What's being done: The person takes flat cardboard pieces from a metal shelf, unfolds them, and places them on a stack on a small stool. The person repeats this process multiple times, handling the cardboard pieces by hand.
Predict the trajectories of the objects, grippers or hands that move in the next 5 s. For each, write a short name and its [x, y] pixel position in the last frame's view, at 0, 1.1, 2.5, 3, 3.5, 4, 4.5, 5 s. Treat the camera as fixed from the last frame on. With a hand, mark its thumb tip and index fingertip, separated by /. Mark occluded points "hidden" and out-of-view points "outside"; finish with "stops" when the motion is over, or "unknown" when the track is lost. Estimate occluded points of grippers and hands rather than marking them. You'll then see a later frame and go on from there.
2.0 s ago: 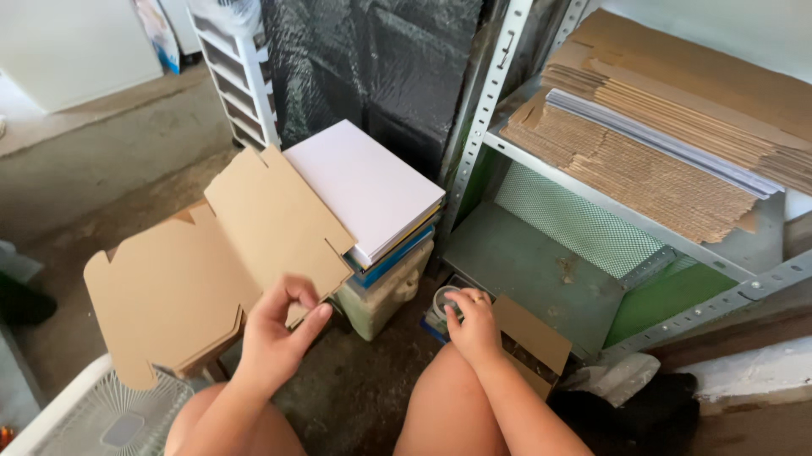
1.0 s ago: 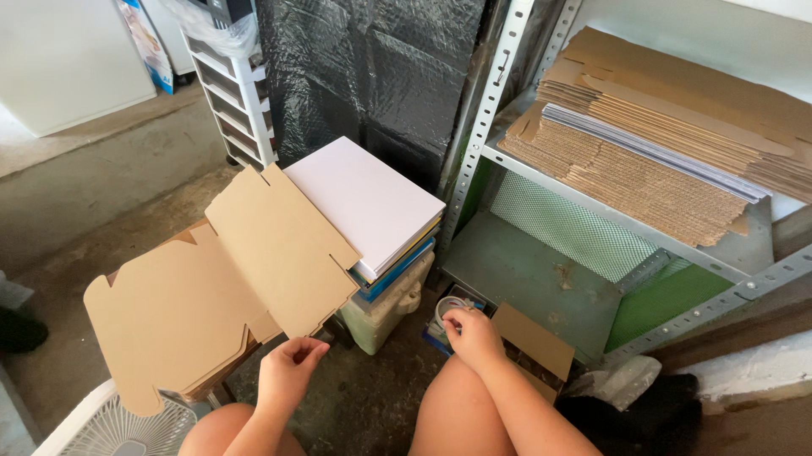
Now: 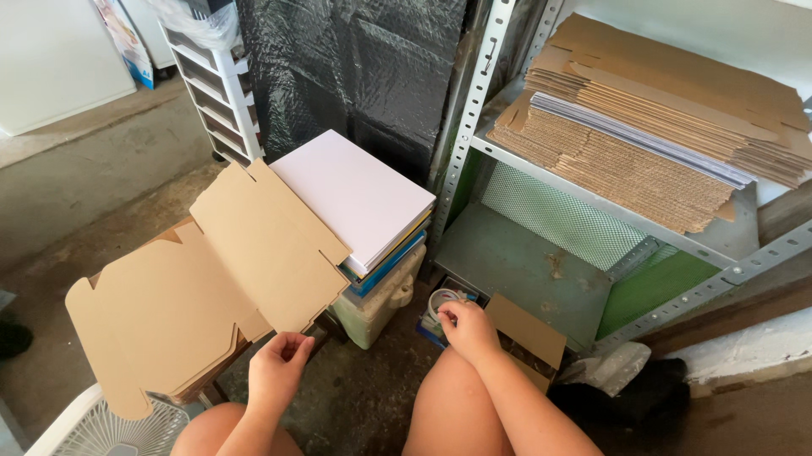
brown die-cut cardboard box blank: [675, 79] [675, 79] [670, 91] [661, 85] [623, 123] [338, 170] [208, 249] [197, 278]
left hand: [311, 348]/[311, 355] [615, 123]/[607, 126] [627, 116]/[617, 114] [627, 120]/[631, 118] [566, 150]/[580, 144] [164, 253]/[185, 236] [67, 351]/[55, 330] [103, 367]/[61, 361]
right hand: [442, 320]/[439, 325] [678, 118]/[693, 99] [672, 148]/[679, 108] [696, 120]/[680, 115] [716, 82]/[701, 68] [498, 54]/[489, 42] [300, 195]/[296, 188] [299, 220]/[299, 209]

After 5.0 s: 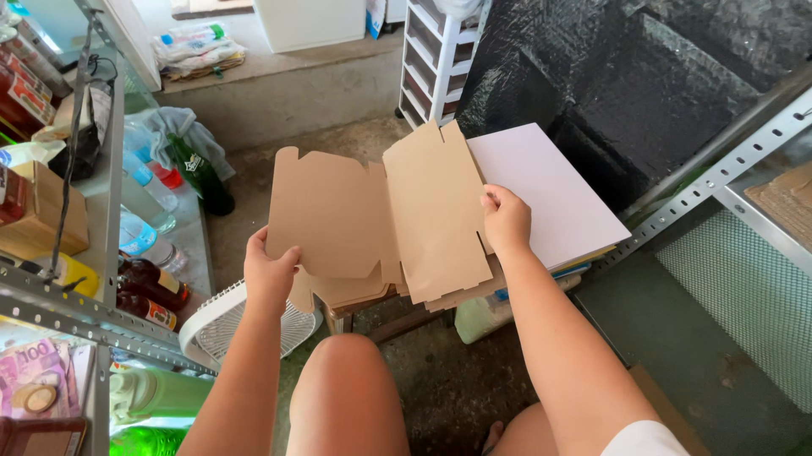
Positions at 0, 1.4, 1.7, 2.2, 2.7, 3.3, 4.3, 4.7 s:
left hand: [297, 257]/[274, 239] [314, 285]/[281, 266] [323, 291]/[284, 271] [318, 266]/[264, 243] [558, 208]/[541, 166] outside outside outside
right hand: [483, 200]/[486, 189] [485, 234]/[501, 213] [486, 238]/[502, 216] [507, 238]/[526, 218] [803, 234]/outside outside outside outside

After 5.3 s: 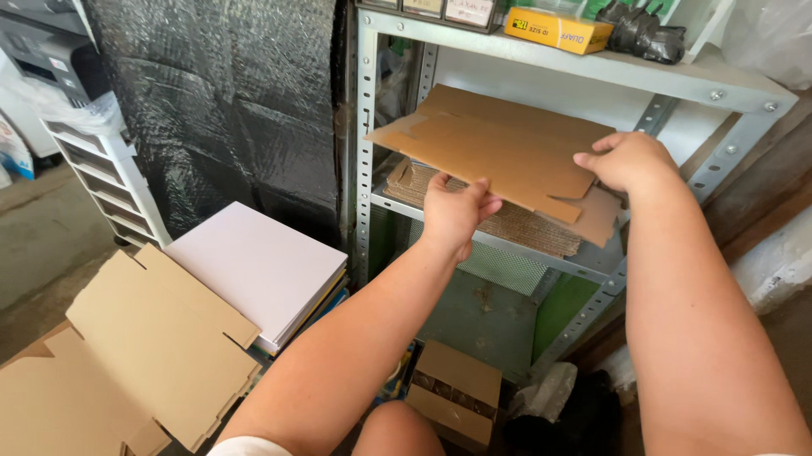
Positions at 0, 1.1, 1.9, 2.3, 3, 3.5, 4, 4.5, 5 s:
brown die-cut cardboard box blank: [501, 155] [328, 266] [216, 297] [58, 339] [32, 411] [71, 405] [85, 398] [84, 401] [124, 369]
left hand: [484, 187]/[445, 183] [258, 276]/[248, 248] [225, 273]/[219, 284] [116, 300]/[66, 282] outside outside outside outside [189, 251]/[173, 232]
right hand: [575, 161]/[595, 155] [411, 230]/[401, 220] [275, 249]/[248, 273] [153, 305]/[131, 326] [180, 328]/[170, 298] [204, 337]/[205, 314] [210, 340]/[216, 310] [217, 334]/[219, 302] [437, 190]/[436, 180]

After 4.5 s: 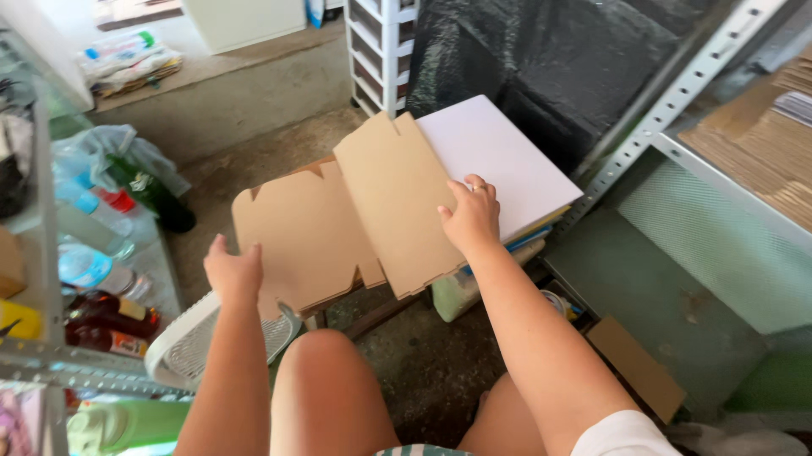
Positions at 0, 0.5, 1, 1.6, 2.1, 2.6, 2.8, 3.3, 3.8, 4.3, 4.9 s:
brown die-cut cardboard box blank: [355, 222] [383, 211] stops
brown die-cut cardboard box blank: outside outside outside outside outside outside outside outside outside [755, 139] [404, 165]
left hand: [263, 246]/[224, 236] [478, 129]/[471, 105] outside outside outside outside outside outside outside [706, 189]/[714, 174] [267, 174]/[274, 176]
right hand: [444, 214]/[453, 187] outside outside outside outside outside outside outside outside outside [542, 107]/[549, 83]

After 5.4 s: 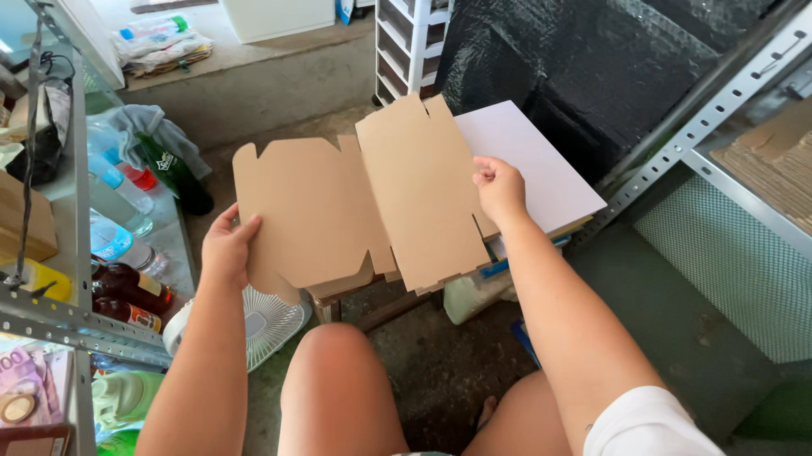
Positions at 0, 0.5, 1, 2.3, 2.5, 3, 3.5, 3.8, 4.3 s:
brown die-cut cardboard box blank: [370, 203] [373, 210] [376, 211] [412, 208] stops
left hand: [266, 213]/[250, 201] [287, 229]/[262, 218] [298, 245]/[262, 233] [360, 269]/[326, 241] [369, 259]/[335, 237] [707, 199]/[687, 174] outside outside outside
right hand: [469, 176]/[471, 156] [463, 189]/[464, 174] [454, 208]/[467, 184] [502, 214]/[509, 196] [617, 219]/[622, 207] outside outside outside outside

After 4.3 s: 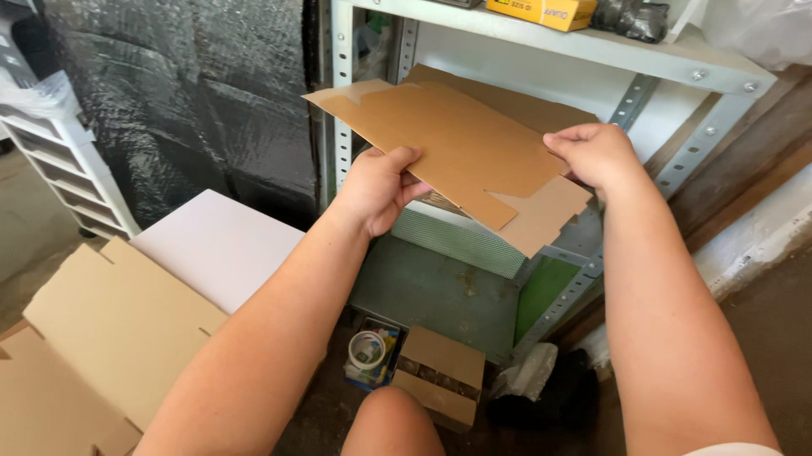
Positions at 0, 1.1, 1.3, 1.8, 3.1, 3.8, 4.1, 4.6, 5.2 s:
brown die-cut cardboard box blank: [450, 152] [353, 240] [303, 256] [112, 269] [26, 411] [55, 403] [43, 403] [60, 396] [62, 395]
left hand: [422, 150]/[423, 152] [292, 229]/[296, 220] [246, 252]/[234, 238] [54, 254]/[96, 270] outside outside outside outside/[51, 435] outside/[49, 418]
right hand: [548, 147]/[552, 146] [435, 216]/[425, 212] [329, 243]/[317, 216] [147, 284]/[146, 281] [167, 317]/[165, 295] [187, 335]/[188, 306] [143, 399]/[134, 372] [144, 437]/[138, 410] [141, 438]/[140, 411]

